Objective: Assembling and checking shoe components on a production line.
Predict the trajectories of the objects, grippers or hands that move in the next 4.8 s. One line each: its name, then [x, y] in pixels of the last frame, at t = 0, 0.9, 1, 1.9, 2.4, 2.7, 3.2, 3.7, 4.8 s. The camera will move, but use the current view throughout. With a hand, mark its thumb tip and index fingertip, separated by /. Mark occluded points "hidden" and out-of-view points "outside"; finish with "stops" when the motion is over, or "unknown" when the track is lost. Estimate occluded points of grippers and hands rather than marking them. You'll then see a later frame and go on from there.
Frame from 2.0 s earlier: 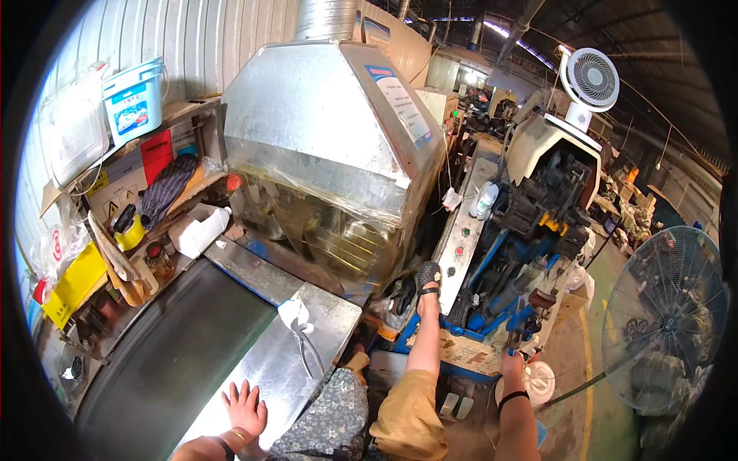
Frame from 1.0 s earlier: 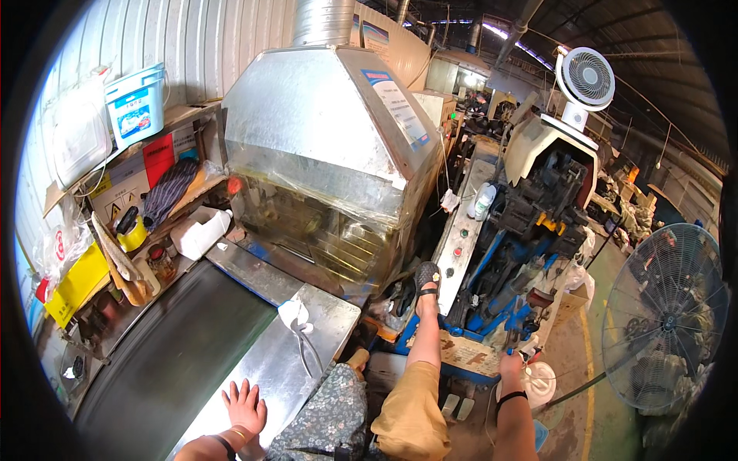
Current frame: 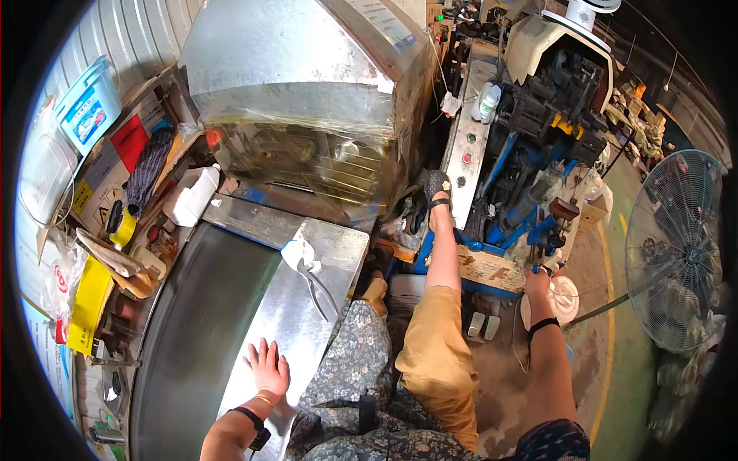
black shoe with white insole: hidden hidden outside [201, 408] [368, 351] [372, 348] [376, 349] [375, 338] [360, 352]
left hand: [283, 360]/[274, 345] [286, 357]/[278, 340] [288, 359]/[279, 342] [244, 416]/[230, 394] [340, 297]/[354, 296] [358, 278]/[382, 285] [371, 286]/[387, 296] [363, 301]/[360, 282] [354, 332]/[341, 320]
right hand: [527, 267]/[531, 272] [531, 261]/[538, 263] [454, 252]/[457, 242] [483, 274]/[478, 259] [376, 307]/[383, 295] [374, 320]/[374, 294] [371, 311]/[372, 297] [395, 318]/[389, 321] [370, 341]/[376, 321]

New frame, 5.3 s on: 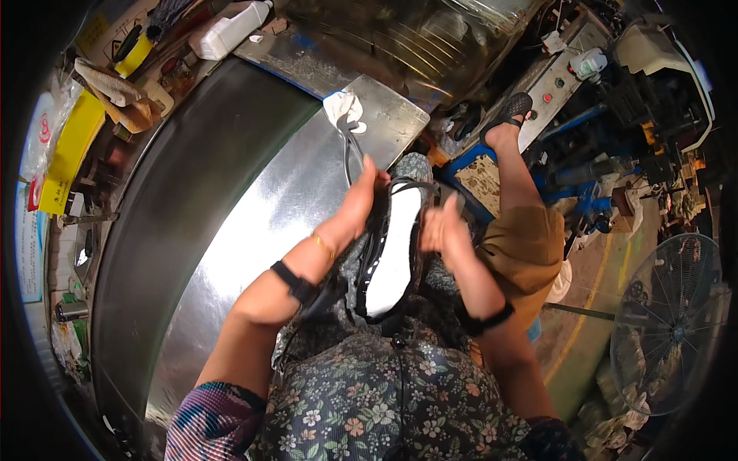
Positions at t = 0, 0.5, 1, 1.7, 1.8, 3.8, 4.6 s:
black shoe with white insole: [392, 249] [369, 248] [533, 200] [643, 177] [642, 174] [657, 152] [660, 148]
left hand: [367, 160]/[392, 178] [362, 175]/[375, 180] [398, 250]/[400, 232] [394, 258]/[396, 252] [395, 258]/[398, 252] [396, 255]/[396, 249] [398, 252]/[398, 247]
right hand: [435, 202]/[422, 214] [407, 193]/[409, 180] [519, 251]/[532, 209] [629, 177]/[639, 170] [627, 175]/[638, 168] [633, 148]/[648, 144] [642, 146]/[658, 145]

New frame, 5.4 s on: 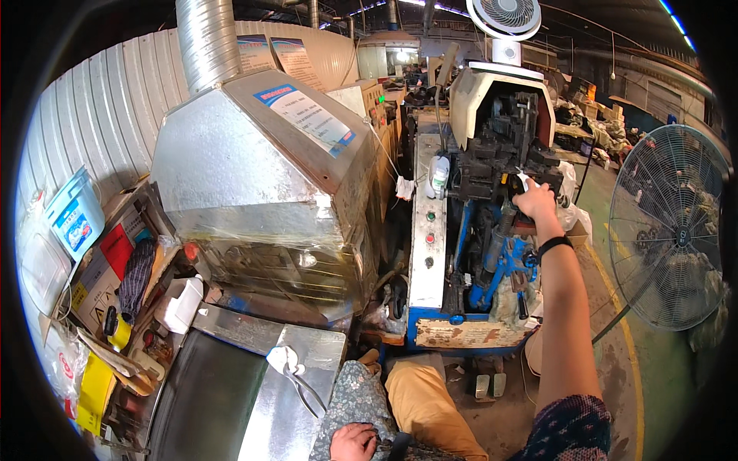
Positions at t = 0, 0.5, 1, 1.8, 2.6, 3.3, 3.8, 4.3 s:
black shoe with white insole: [524, 188] [522, 211] [512, 225] [346, 392] [310, 305] stops
left hand: [375, 440]/[374, 436] [378, 441]/[378, 434] [381, 401]/[382, 390] [280, 449]/[272, 442] outside/[309, 442] [349, 459]/[369, 440] [359, 451]/[372, 429] [356, 451]/[367, 431]
right hand: [516, 200]/[530, 180] [521, 236]/[535, 203] [517, 272]/[535, 232] [378, 379]/[371, 373] outside/[330, 459] [341, 457]/[333, 446] outside outside

